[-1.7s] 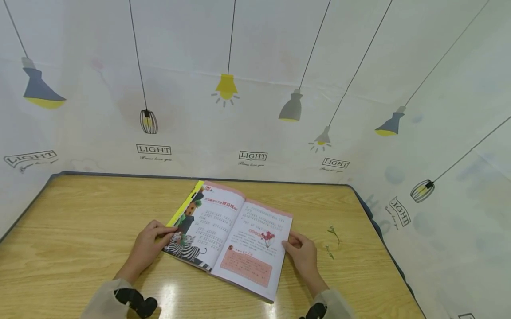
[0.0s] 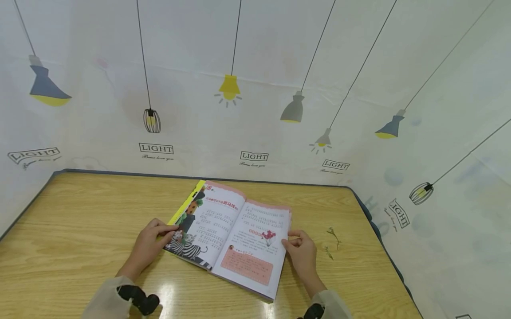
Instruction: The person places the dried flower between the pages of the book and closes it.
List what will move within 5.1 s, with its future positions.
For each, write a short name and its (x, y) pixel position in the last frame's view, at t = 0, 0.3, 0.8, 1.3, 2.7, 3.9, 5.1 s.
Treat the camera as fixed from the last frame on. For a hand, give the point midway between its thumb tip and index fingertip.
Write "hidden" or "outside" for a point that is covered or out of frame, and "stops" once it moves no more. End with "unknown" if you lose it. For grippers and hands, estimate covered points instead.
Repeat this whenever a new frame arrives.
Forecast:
red dried flower: (268, 236) (269, 235) (269, 233) (266, 228) (238, 223) hidden hidden
left hand: (181, 227) (181, 227) (181, 226) (181, 226) (180, 226) (182, 224) (204, 214)
right hand: (284, 234) (284, 235) (285, 230) (283, 221) (266, 200) (230, 186) (212, 188)

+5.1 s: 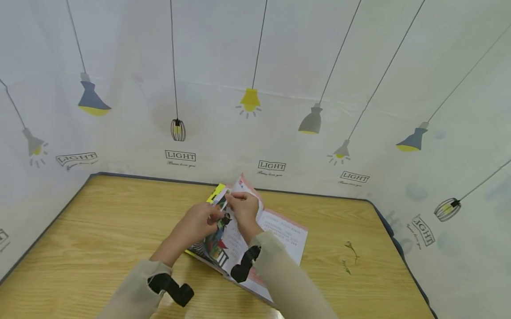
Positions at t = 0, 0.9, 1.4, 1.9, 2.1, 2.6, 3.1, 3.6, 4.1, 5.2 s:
left hand: (222, 219) (205, 223) (205, 228) stops
right hand: (230, 193) (254, 205) (290, 216) (324, 227) (338, 237) (349, 257) (347, 260) (346, 262) (345, 264) (340, 256)

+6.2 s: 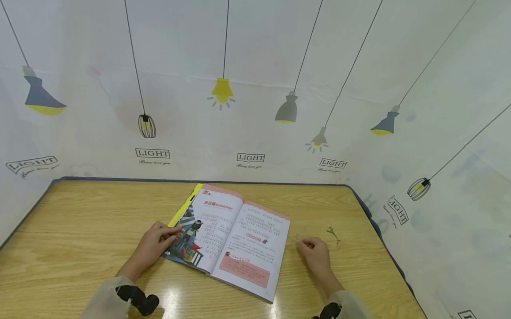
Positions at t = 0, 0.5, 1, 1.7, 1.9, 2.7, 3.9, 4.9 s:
short green dried sprig: (298, 239) (285, 235) (275, 230) (267, 230) stops
right hand: (297, 238) (286, 234) (275, 229) (268, 228) (267, 229) (281, 231) (284, 231) (284, 227)

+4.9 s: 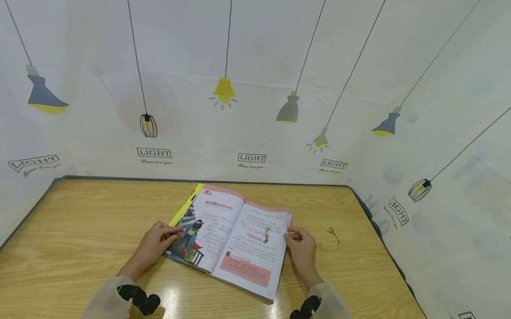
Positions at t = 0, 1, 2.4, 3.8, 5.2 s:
short green dried sprig: (267, 233) (268, 230) (262, 219) hidden hidden
left hand: (184, 227) (184, 228) (184, 227) (184, 227) (209, 207)
right hand: (285, 228) (285, 226) (277, 210) (255, 193) (225, 186)

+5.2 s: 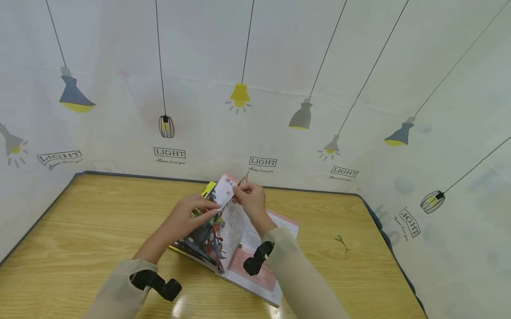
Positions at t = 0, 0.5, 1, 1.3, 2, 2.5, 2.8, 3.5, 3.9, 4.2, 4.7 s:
left hand: (221, 207) (223, 215) (210, 215) (199, 218) (197, 224) stops
right hand: (236, 188) (234, 188) (237, 191) (251, 197) (290, 212) (326, 226) (343, 236) (343, 243) stops

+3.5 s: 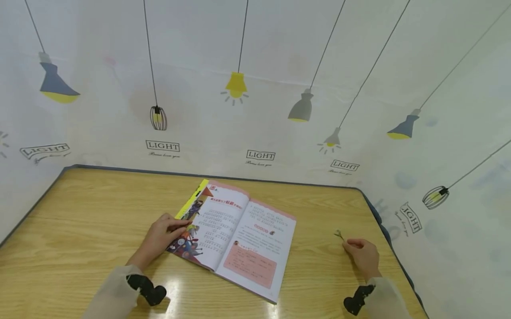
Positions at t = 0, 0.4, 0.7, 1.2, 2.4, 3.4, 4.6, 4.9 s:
branched green dried sprig: (341, 237) (339, 238) (339, 237) (339, 237) (309, 226) (286, 224) (274, 226) (271, 230)
right hand: (342, 238) (341, 240) (341, 241) (342, 240) (312, 231) (290, 230) (278, 230) (277, 231)

